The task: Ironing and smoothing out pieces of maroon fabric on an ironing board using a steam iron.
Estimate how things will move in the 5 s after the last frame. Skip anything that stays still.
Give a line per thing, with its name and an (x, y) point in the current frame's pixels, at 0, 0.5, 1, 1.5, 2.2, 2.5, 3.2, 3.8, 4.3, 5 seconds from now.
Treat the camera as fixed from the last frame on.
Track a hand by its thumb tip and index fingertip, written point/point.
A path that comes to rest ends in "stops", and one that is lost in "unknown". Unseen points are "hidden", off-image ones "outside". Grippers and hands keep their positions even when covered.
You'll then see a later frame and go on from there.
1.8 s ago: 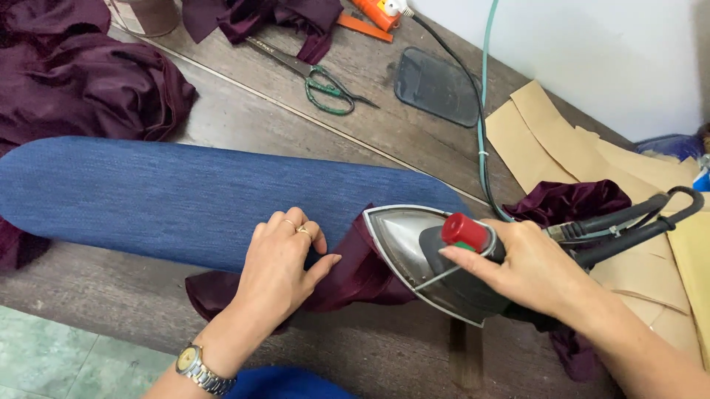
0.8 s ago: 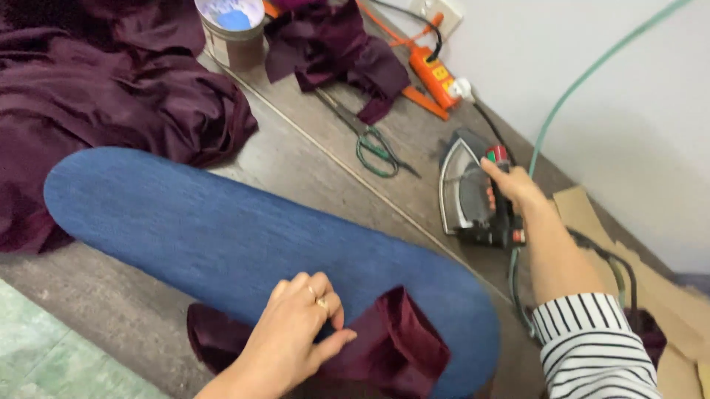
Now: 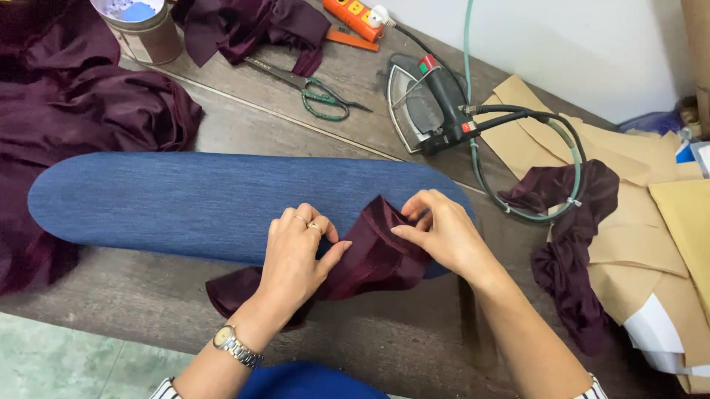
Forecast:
maroon fabric sleeve with velvet cuff: (349, 266) (353, 266) (364, 291) (368, 287) (354, 277) (332, 344) (364, 233) (347, 239) stops
left hand: (344, 245)/(329, 248) (347, 244)/(332, 246) (354, 269)/(408, 258) (364, 268)/(358, 257) (337, 264)/(338, 262) (276, 325)/(285, 330) (371, 191)/(373, 179) (305, 264)/(289, 252) (346, 267)/(338, 268) (339, 260)/(329, 258)
right hand: (399, 234)/(405, 217) (401, 238)/(406, 225) (419, 310)/(422, 303) (466, 289)/(469, 276) (404, 286)/(408, 268) (444, 378)/(457, 370) (417, 228)/(427, 198) (383, 236)/(380, 195) stops

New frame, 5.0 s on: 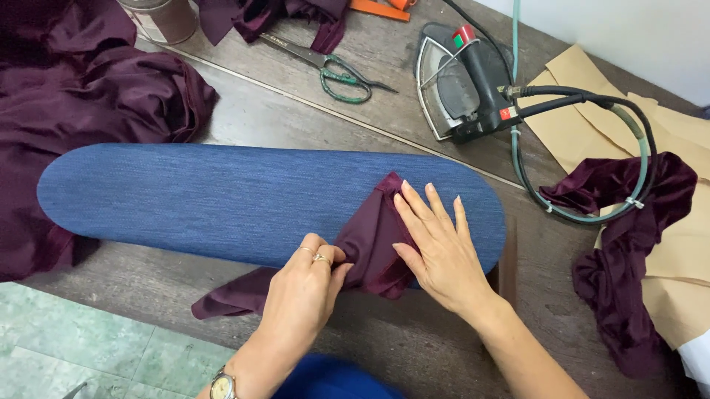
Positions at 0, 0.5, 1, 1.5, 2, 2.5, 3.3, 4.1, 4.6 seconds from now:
steam iron with black handle: (464, 89) (464, 89) (464, 89) (464, 86) (485, 83) (503, 234) (479, 227) (465, 98) (459, 79)
maroon fabric sleeve with velvet cuff: (361, 246) (344, 248) (371, 248) (380, 244) (379, 242) (373, 246) (367, 251) (362, 248) (358, 250)
left hand: (348, 266)/(337, 263) (303, 230)/(301, 224) (362, 217)/(384, 194) (360, 223)/(386, 191) (358, 225)/(370, 198) (351, 214)/(351, 209) (348, 218)/(345, 212) (362, 204)/(348, 199) (366, 210)/(351, 211)
right hand: (397, 245)/(397, 198) (397, 244)/(393, 200) (434, 225)/(419, 185) (469, 74)/(492, 68) (480, 32)/(496, 66) (513, 225)/(522, 232) (480, 220)/(518, 227) (452, 55)/(470, 76) (397, 153)/(380, 134)

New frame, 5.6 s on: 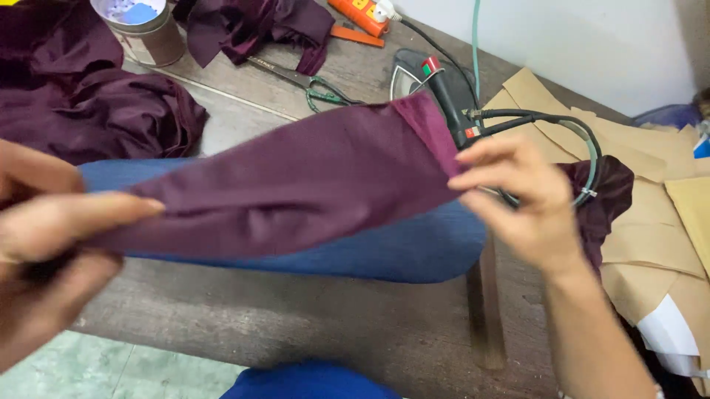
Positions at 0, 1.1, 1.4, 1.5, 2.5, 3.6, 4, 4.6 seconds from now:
steam iron with black handle: (435, 98) (435, 98) (435, 98) (435, 98) (457, 176) (461, 111) (429, 110) (427, 109)
maroon fabric sleeve with velvet cuff: (294, 183) (276, 234) (279, 236) (281, 234) (304, 242) (308, 245) (300, 248) (297, 243)
left hand: (110, 238)/(151, 198) (400, 267)/(414, 216) (404, 287)/(425, 232) (406, 297)/(431, 242) (292, 200)/(286, 167) (290, 200)/(283, 166) (290, 199)/(281, 167) (290, 259)/(273, 244)
right hand: (454, 192)/(449, 187) (457, 224)/(448, 214) (462, 120)/(466, 109) (443, 105)/(457, 96) (468, 172)/(497, 184) (452, 76)/(467, 93) (421, 75)/(433, 92) (402, 215)/(405, 210)

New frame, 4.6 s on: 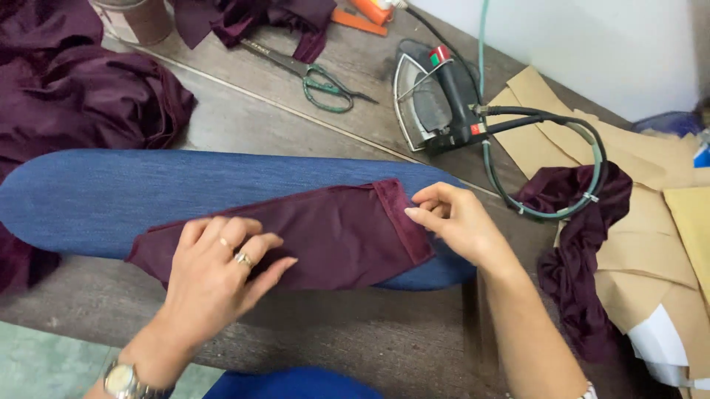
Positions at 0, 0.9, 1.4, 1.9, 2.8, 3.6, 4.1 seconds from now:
steam iron with black handle: (437, 102) (437, 102) (437, 102) (437, 102) (437, 102) (486, 100) (439, 230)
maroon fabric sleeve with velvet cuff: (300, 238) (297, 235) (222, 230) (209, 228) (245, 228) (254, 225) (216, 226)
left hand: (292, 255)/(275, 239) (139, 287)/(141, 275) unknown
right hand: (409, 211)/(413, 206) (433, 212)/(441, 216) (472, 213)/(482, 217) (418, 187)/(417, 185) (468, 105)/(475, 97) (502, 62)/(530, 118) (455, 227)/(480, 242)

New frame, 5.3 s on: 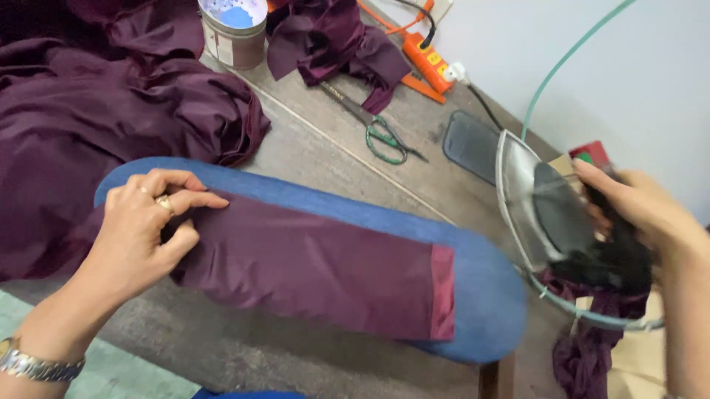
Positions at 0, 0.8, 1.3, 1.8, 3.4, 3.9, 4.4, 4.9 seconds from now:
steam iron with black handle: (566, 216) (475, 175) (527, 193) stops
maroon fabric sleeve with velvet cuff: (277, 260) (292, 283) (414, 275) (345, 209) (334, 252) (332, 258) (326, 256) (325, 256)
left hand: (188, 229)/(221, 204) (370, 240)/(361, 209) (551, 208)/(523, 195) unknown
right hand: (573, 162)/(592, 204) (493, 143)/(499, 142) (503, 307)/(494, 231) (504, 306)/(494, 297) (511, 274)/(509, 265) (510, 293)/(509, 277) (430, 306)/(445, 263) (490, 306)/(502, 271)

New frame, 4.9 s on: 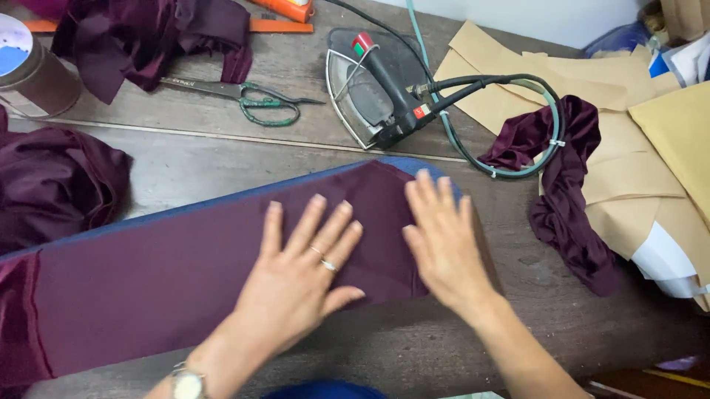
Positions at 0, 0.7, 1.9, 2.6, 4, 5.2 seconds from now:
maroon fabric sleeve with velvet cuff: (211, 272) (243, 278) (173, 284) (172, 275) (266, 274) (241, 250)
left hand: (359, 294)/(357, 223) (292, 205)/(288, 193) (276, 261)/(287, 252) (287, 280)/(287, 259) (295, 225)/(283, 203) (237, 263)/(224, 203)
right hand: (408, 229)/(410, 186) (332, 194)/(319, 164) (387, 295)/(370, 289) (388, 289)/(370, 281) (383, 190)/(376, 179) (361, 210)/(350, 188)

